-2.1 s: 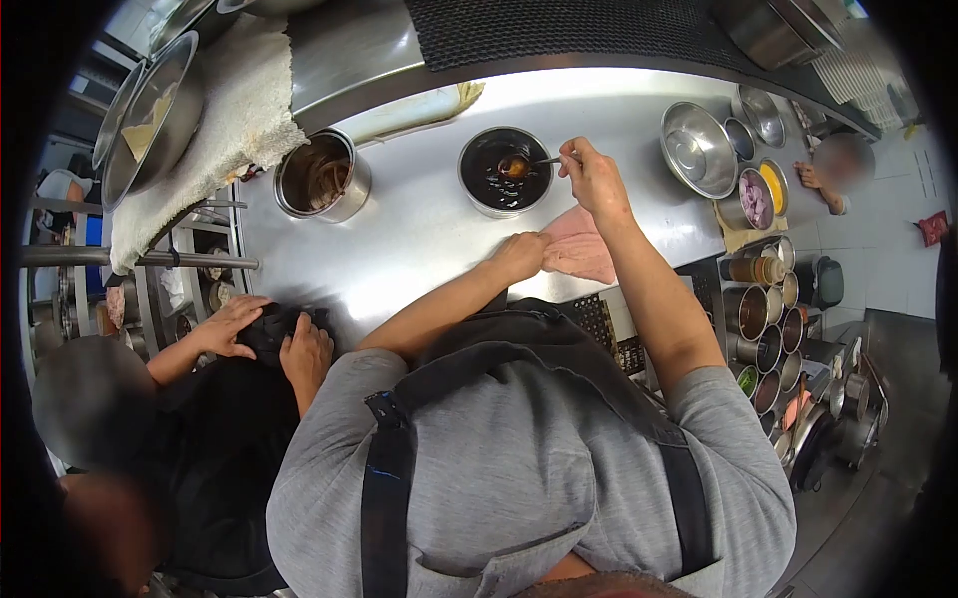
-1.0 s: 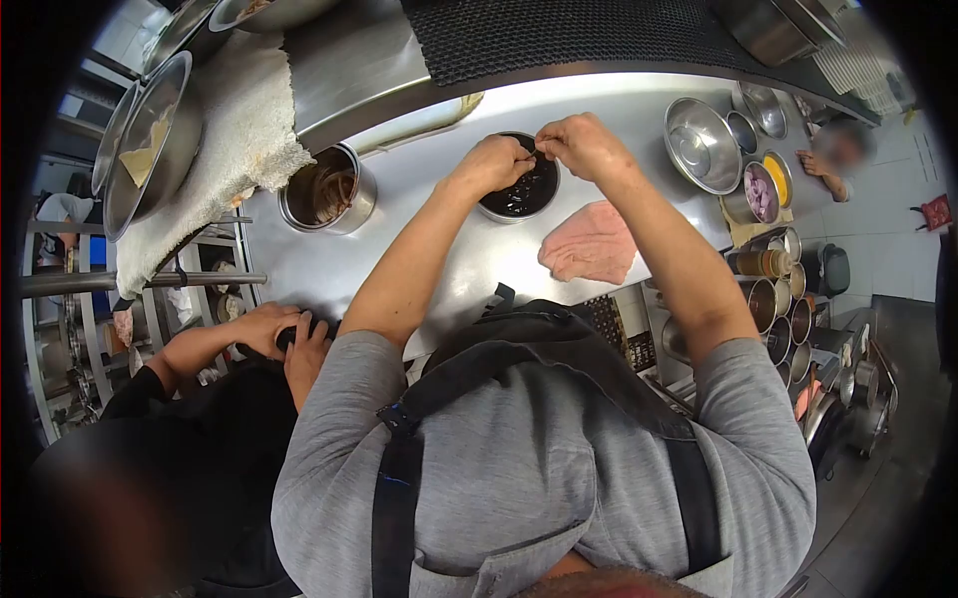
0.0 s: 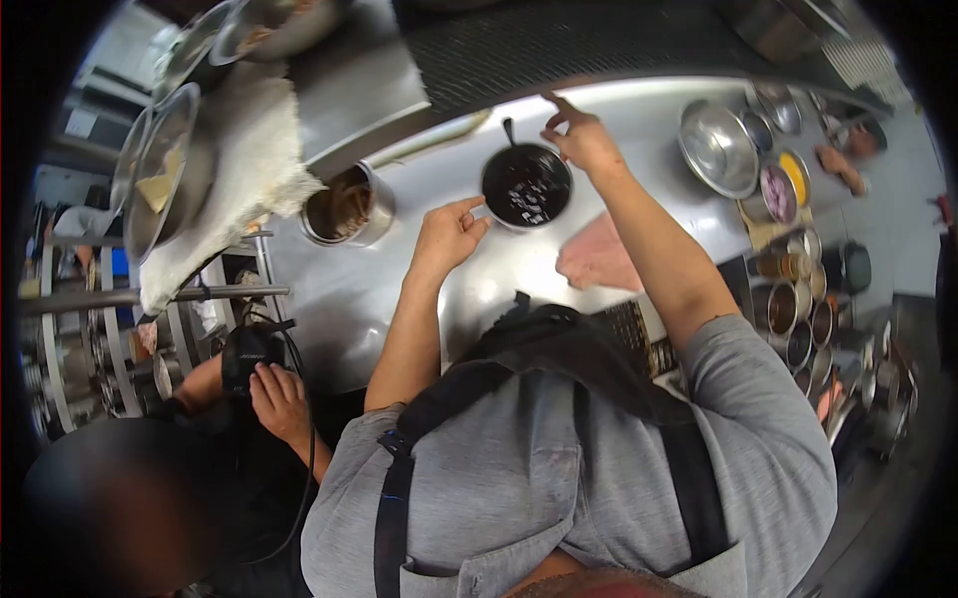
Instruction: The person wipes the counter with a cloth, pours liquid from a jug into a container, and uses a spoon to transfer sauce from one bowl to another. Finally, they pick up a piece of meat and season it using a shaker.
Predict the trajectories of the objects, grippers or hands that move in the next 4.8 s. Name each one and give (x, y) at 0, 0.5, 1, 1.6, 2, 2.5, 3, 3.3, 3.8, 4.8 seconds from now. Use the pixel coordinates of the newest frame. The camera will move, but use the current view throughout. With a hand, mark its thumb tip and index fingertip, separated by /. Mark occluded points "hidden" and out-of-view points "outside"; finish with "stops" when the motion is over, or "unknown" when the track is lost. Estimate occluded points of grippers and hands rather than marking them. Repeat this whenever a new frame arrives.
steel pot of dark sauce: (527, 188) (527, 188) (527, 188) (526, 199) (565, 221) (792, 342) (837, 403) (833, 410) (810, 394) (816, 403)
pink wiping cloth: (597, 257) (621, 247) stops
left hand: (485, 222)/(479, 204) (592, 271)/(598, 251) (479, 228)/(477, 228) (473, 182)/(472, 179) (494, 212)/(493, 210) (764, 315)/(763, 317) (836, 385)/(835, 384) (831, 399)/(829, 398) (802, 380)/(801, 380) (761, 422)/(750, 416)
right hand: (546, 135)/(543, 101) (648, 335)/(651, 324) (666, 365)/(668, 365) (651, 420)/(654, 414) (676, 433)/(676, 430) (686, 462)/(685, 460) (704, 481)/(705, 479) (726, 485)/(727, 483) (732, 502)/(733, 499) (749, 477)/(751, 470)

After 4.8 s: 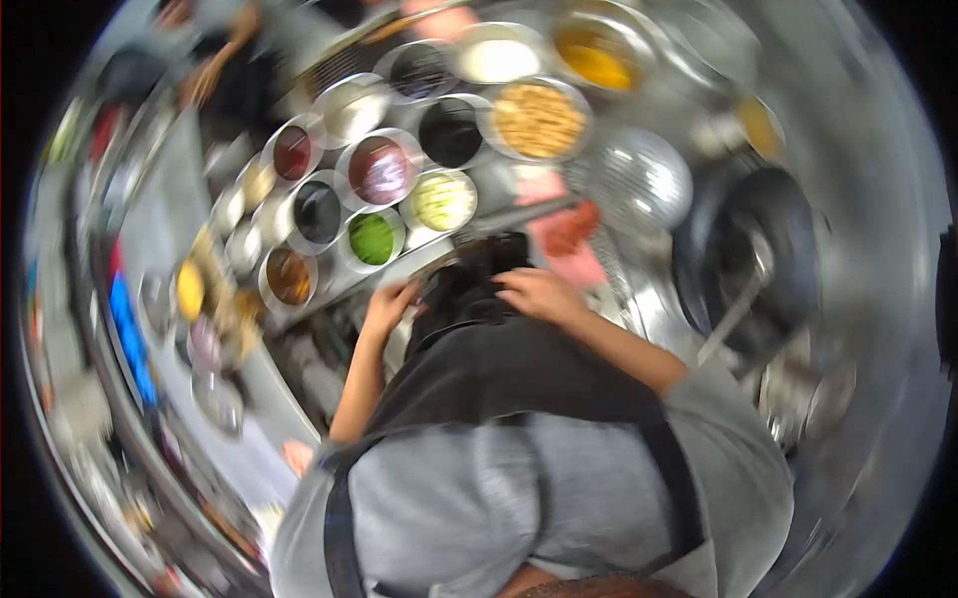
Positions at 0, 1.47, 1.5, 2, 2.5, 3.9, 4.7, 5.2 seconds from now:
pink wiping cloth: (298, 456) (315, 461) (315, 460) (310, 460) (316, 466) (312, 464) (309, 451) (300, 441)
left hand: (416, 285)/(415, 297) (304, 456)/(300, 452) (303, 455)/(299, 448) (294, 434)/(281, 431) (366, 409)/(364, 398) (303, 425)/(288, 428) (305, 420)/(291, 421) (303, 416)/(298, 415)
right hand: (502, 297)/(498, 280) (491, 357)/(494, 347) (496, 356)/(499, 346) (525, 340)/(529, 330) (542, 318)/(542, 311) (494, 384)/(494, 372) (498, 412)/(500, 405) (516, 418)/(523, 416)

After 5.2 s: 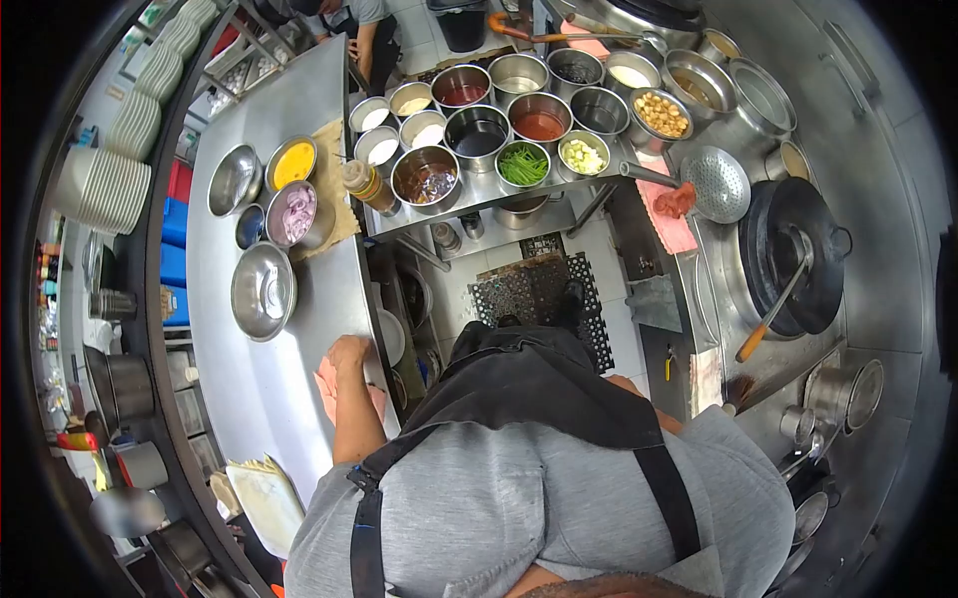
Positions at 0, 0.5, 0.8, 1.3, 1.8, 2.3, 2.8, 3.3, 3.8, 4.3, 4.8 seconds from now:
pink wiping cloth: (332, 383) (331, 382) (330, 383) (331, 390) (336, 393) (336, 393) (336, 393) (336, 393) (336, 393) (336, 393) (349, 401)
squeeze bottle of amber liquid: (370, 187) (370, 187) (370, 187) (370, 187) (370, 187) (370, 187) (363, 184) (352, 178) (353, 170) (364, 177) (364, 177)
left hand: (360, 342)/(349, 344) (358, 341)/(350, 344) (361, 339)/(352, 342) (362, 339)/(350, 343) (358, 349)/(349, 346) (351, 296)/(324, 285) (383, 188)/(348, 182) (363, 175)/(335, 174) (368, 167)/(337, 163) (385, 231)/(356, 214) (353, 386)/(343, 381)
right hand: (597, 389)/(601, 392) (605, 390)/(602, 380) (612, 378)/(606, 374) (609, 366)/(611, 372) (610, 362)/(613, 365) (612, 357)/(611, 357) (615, 353)/(619, 345) (618, 316)/(622, 308) (626, 332)/(629, 324) (606, 325)/(609, 317) (583, 311)/(585, 305)

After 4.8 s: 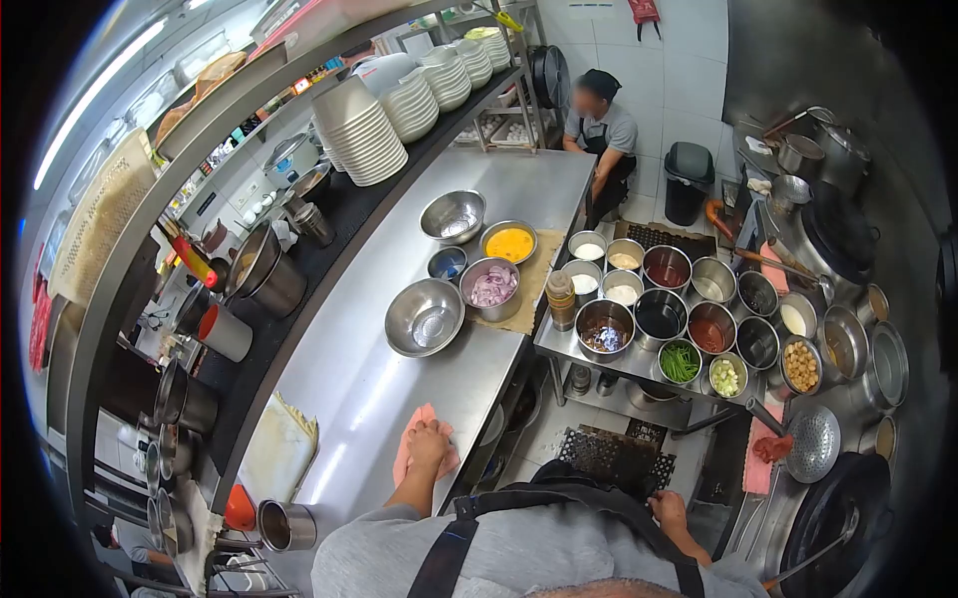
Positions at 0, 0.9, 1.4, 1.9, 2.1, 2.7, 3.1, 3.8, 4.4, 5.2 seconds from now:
pink wiping cloth: (424, 444) (452, 396) (485, 374) (565, 353) (562, 358) (555, 368) (627, 384) (486, 394) (439, 391) (440, 386)
left hand: (441, 437)/(435, 428) (434, 361)/(430, 354) (491, 374)/(495, 365) (568, 366)/(570, 353) (561, 368)/(565, 358) (573, 362)/(568, 352) (632, 381)/(626, 367) (487, 381)/(482, 351) (467, 416)/(453, 399) (462, 416)/(457, 391)
right hand: (651, 501)/(655, 497) (663, 538)/(668, 533) (666, 501)/(673, 495) (681, 538)/(687, 535) (675, 551)/(683, 548) (681, 535)/(688, 531) (680, 530)/(686, 527) (674, 534)/(680, 529) (655, 518)/(661, 513) (646, 516)/(653, 510)

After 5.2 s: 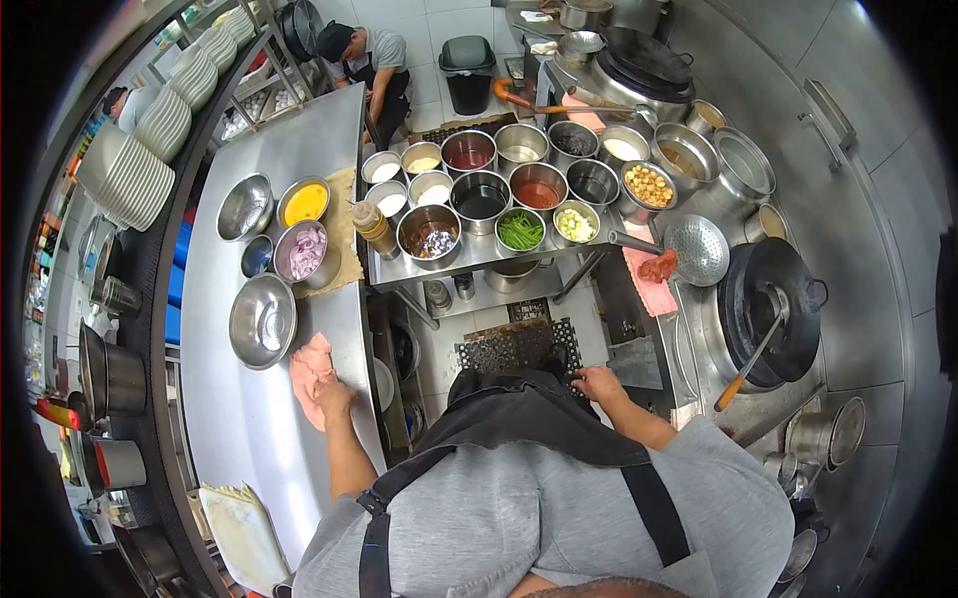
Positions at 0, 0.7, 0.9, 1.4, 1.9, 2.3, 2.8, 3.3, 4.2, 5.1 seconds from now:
pink wiping cloth: (313, 377) (312, 376) (312, 375) (317, 381) (317, 381) (317, 381) (317, 381) (322, 374) (324, 377) (551, 270)
left hand: (349, 392)/(330, 372) (348, 391)/(330, 373) (349, 389)/(328, 373) (484, 345)/(475, 327) (519, 288)/(511, 272) (520, 247)/(521, 241) (474, 243)/(474, 239) (318, 352)/(290, 345) (338, 354)/(315, 353) (545, 275)/(548, 257)
right hand: (574, 384)/(577, 375) (578, 384)/(580, 378) (582, 385)/(585, 379) (612, 371)/(615, 366) (629, 348)/(630, 346) (603, 324)/(604, 323) (555, 249)/(560, 254) (748, 201)/(681, 187) (619, 298)/(635, 308) (572, 264)/(569, 257)

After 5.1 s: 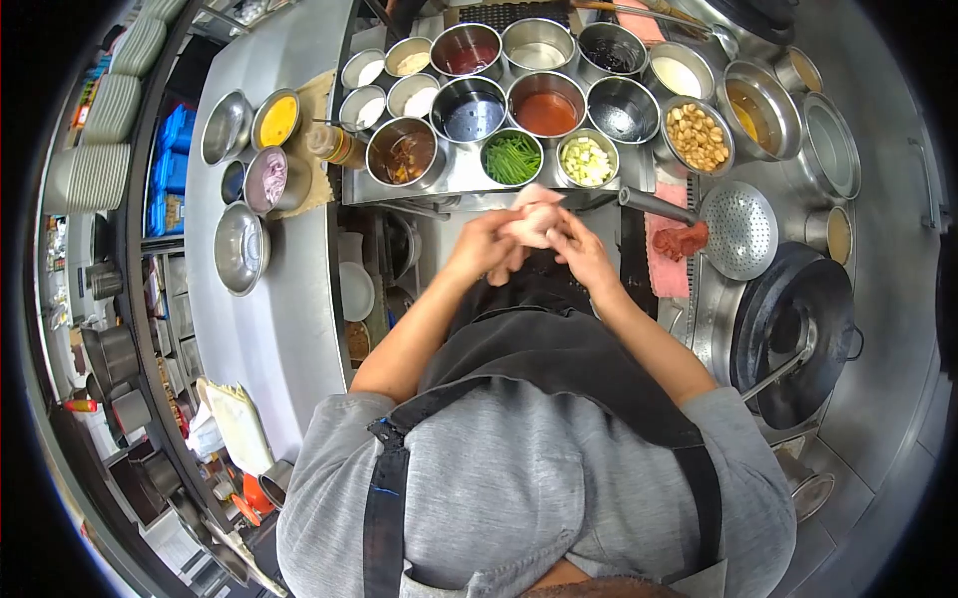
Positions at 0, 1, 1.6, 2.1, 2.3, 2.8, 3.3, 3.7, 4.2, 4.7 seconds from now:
pink wiping cloth: (528, 227) (573, 170) (580, 265) (594, 306) (589, 312) (432, 284) (262, 321) (274, 311) stops
squeeze bottle of amber liquid: (335, 145) (335, 145) (335, 145) (333, 142) (332, 148) (334, 179) (334, 179) (334, 179) (334, 174) (323, 164)
left hand: (510, 240)/(521, 216) (501, 205)/(508, 188) (422, 219)/(412, 200) (347, 138)/(312, 133) (343, 147)/(311, 142) (347, 212)/(312, 197) (257, 326)/(255, 309) (264, 313)/(248, 308) (354, 180)/(322, 163) (338, 185)/(316, 168)
right hand: (550, 232)/(557, 214) (574, 140)/(580, 143) (588, 242)/(592, 243) (593, 293)/(600, 297) (586, 303)/(594, 306) (412, 276)/(427, 266) (243, 315)/(238, 303) (405, 260)/(406, 248) (553, 314)/(558, 314) (569, 310)/(575, 309)

